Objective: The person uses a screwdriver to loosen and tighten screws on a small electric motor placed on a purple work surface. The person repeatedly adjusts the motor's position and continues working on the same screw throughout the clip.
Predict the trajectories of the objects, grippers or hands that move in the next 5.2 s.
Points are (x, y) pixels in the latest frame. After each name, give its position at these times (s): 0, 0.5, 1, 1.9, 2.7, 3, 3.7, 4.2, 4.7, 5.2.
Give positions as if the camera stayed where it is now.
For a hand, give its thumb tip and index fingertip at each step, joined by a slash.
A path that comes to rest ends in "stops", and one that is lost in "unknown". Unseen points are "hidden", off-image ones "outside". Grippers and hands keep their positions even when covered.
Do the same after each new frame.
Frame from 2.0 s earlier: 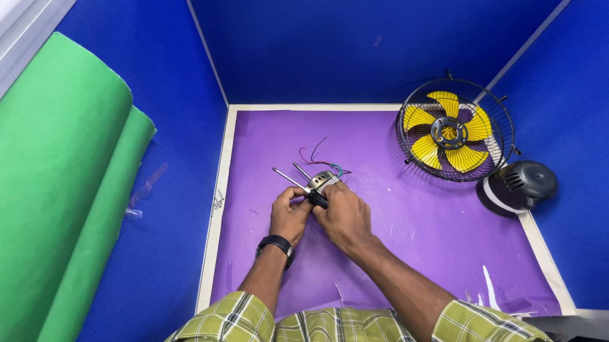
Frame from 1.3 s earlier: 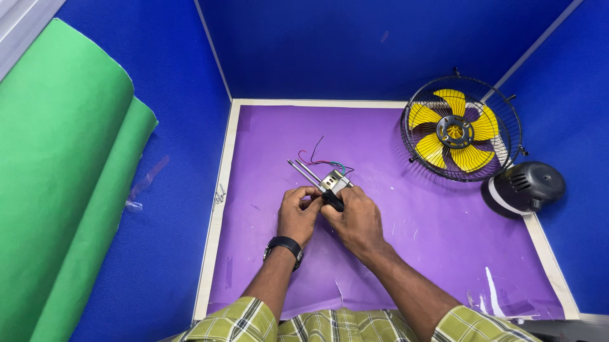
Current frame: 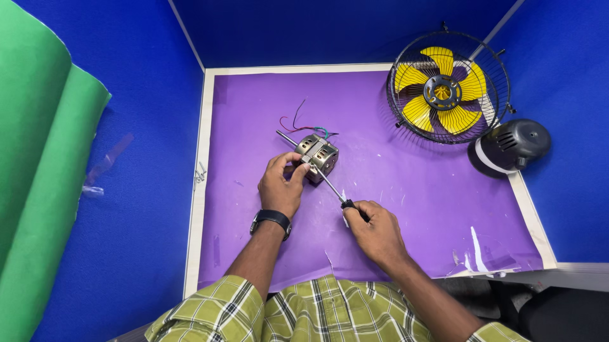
right hand: (348, 211)/(347, 215) (349, 213)/(350, 210) (339, 216)/(339, 224) (357, 242)/(352, 245) (372, 246)/(361, 237) (357, 255)/(362, 244) (362, 242)/(361, 236) (354, 238)/(353, 240) (341, 254)/(346, 248) (349, 235)/(344, 237)

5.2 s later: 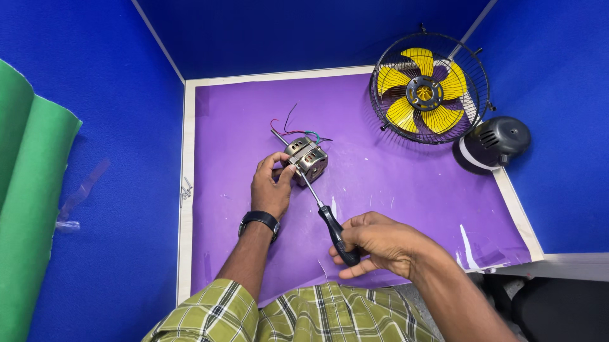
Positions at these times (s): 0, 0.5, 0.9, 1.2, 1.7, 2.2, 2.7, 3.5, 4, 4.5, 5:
black-handled screwdriver: (324, 210) (320, 211) (318, 209) (315, 211) (315, 208) (311, 209) (311, 206) (308, 208) (306, 210) (316, 205) (320, 199)
right hand: (340, 241)/(334, 243) (338, 254)/(328, 245) (318, 253)/(326, 242) (333, 248)/(322, 243) (311, 246)/(323, 241) (323, 248)/(316, 243) (306, 246)/(312, 235) (302, 241)/(310, 241) (312, 247)/(306, 240) (318, 229)/(320, 223) (327, 221)/(324, 223)

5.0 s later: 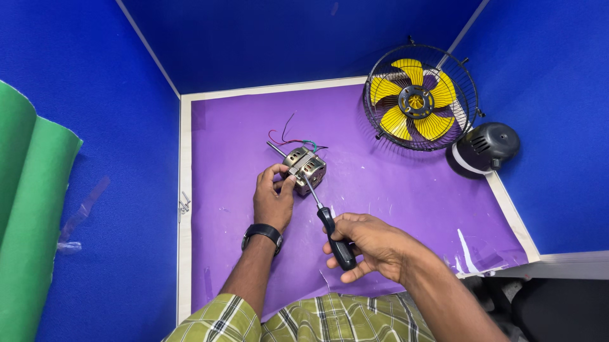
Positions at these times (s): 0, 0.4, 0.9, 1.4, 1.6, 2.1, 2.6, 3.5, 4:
black-handled screwdriver: (324, 212) (338, 181) (296, 178) (288, 187) (284, 189) (285, 189) (293, 190) (290, 176) (269, 177)
small metal screw: hidden hidden hidden hidden hidden hidden hidden (285, 184) (268, 190)
left hand: (292, 179)/(288, 170) (292, 178)/(287, 168) (292, 181)/(287, 170) (292, 181)/(286, 171) (294, 179)/(287, 171) (294, 187)/(289, 173) (298, 185)/(289, 174) (290, 186)/(288, 181) (261, 187)/(265, 189)
right hand: (333, 233)/(329, 235) (314, 196)/(330, 212) (312, 190)/(305, 168) (307, 189)/(299, 175) (301, 188)/(301, 179) (301, 194)/(307, 184) (307, 198)/(312, 188) (291, 190)/(301, 199) (275, 193)/(282, 202)

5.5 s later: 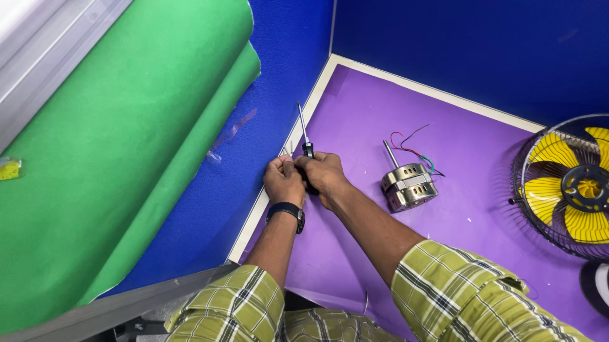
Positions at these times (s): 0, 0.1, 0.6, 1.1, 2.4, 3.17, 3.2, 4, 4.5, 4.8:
small metal electric motor with wires: (409, 187) (409, 187) (411, 191) (413, 196) (406, 212) (404, 209) (404, 210) (397, 206) (404, 203) (402, 200)
black-handled screwdriver: (307, 148) (315, 149) (404, 153) (473, 199) (468, 218) (464, 222) (464, 223) (458, 218) (460, 220) (461, 215)
left hand: (289, 157)/(291, 158) (296, 159)/(297, 159) (377, 176)/(368, 168) (417, 190)/(403, 194) (411, 211)/(407, 197) (411, 201)/(406, 195) (413, 201)/(406, 195) (392, 187)/(393, 188) (399, 204)/(393, 184) (394, 199)/(389, 182)
right hand: (297, 159)/(297, 167) (304, 160)/(303, 167) (392, 165)/(388, 176) (438, 193)/(439, 202) (422, 226)/(433, 220) (417, 226)/(435, 227) (416, 227)/(434, 228) (412, 214)/(434, 231) (428, 207)/(433, 232) (427, 200)/(433, 224)

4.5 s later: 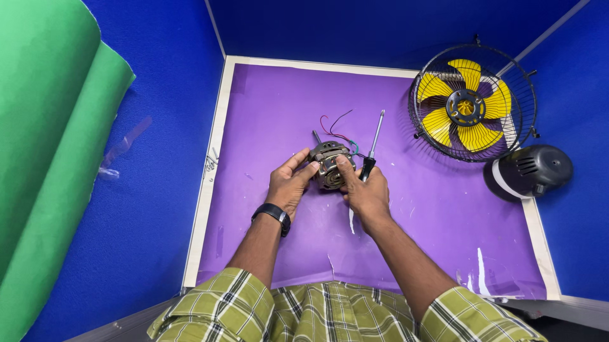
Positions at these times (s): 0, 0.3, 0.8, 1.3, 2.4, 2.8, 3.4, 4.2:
small metal electric motor with wires: (331, 165) (329, 162) (329, 164) (323, 161) (315, 161) (313, 165) stops
black-handled screwdriver: (369, 161) (369, 157) (370, 155) (365, 155) (342, 147) (350, 164) (358, 162) (345, 156)
left hand: (317, 165)/(310, 149) (311, 162)/(305, 149) (320, 158)/(307, 146) (306, 165)/(303, 158) (297, 161)/(295, 157) (295, 163)/(289, 154) (302, 166)/(301, 165) (294, 160)/(298, 161)
right hand: (339, 158)/(353, 180) (336, 152)/(351, 173) (333, 154)/(354, 171) (317, 161)/(329, 174) (298, 174)/(338, 165) (319, 156)/(318, 175) (310, 172)/(322, 180) (295, 177)/(337, 168)

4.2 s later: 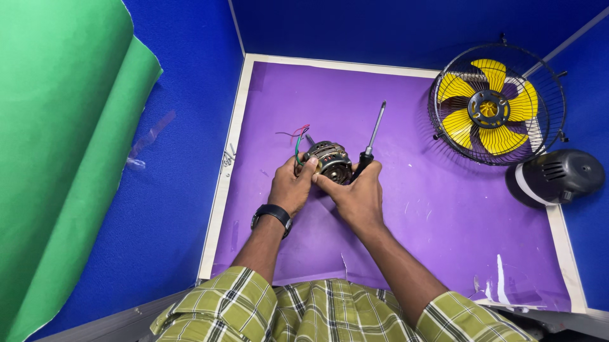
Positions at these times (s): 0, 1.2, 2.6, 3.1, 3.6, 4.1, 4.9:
small metal electric motor with wires: (328, 164) (334, 168) (364, 164) (368, 165) (371, 164) stops
black-handled screwdriver: (366, 157) (372, 157) (398, 175) (415, 204) (419, 193) (428, 186) (434, 186)
left hand: (314, 159)/(317, 160) (323, 160)/(315, 149) (361, 152)/(351, 145) (365, 149)/(354, 143) (373, 151)/(358, 147) (369, 155)/(364, 144) (371, 157)/(363, 142)
right hand: (315, 176)/(357, 168) (325, 177)/(361, 173) (388, 174)/(384, 189) (410, 210)/(412, 228) (415, 199)/(425, 216) (425, 195)/(439, 202) (430, 189)/(438, 215)

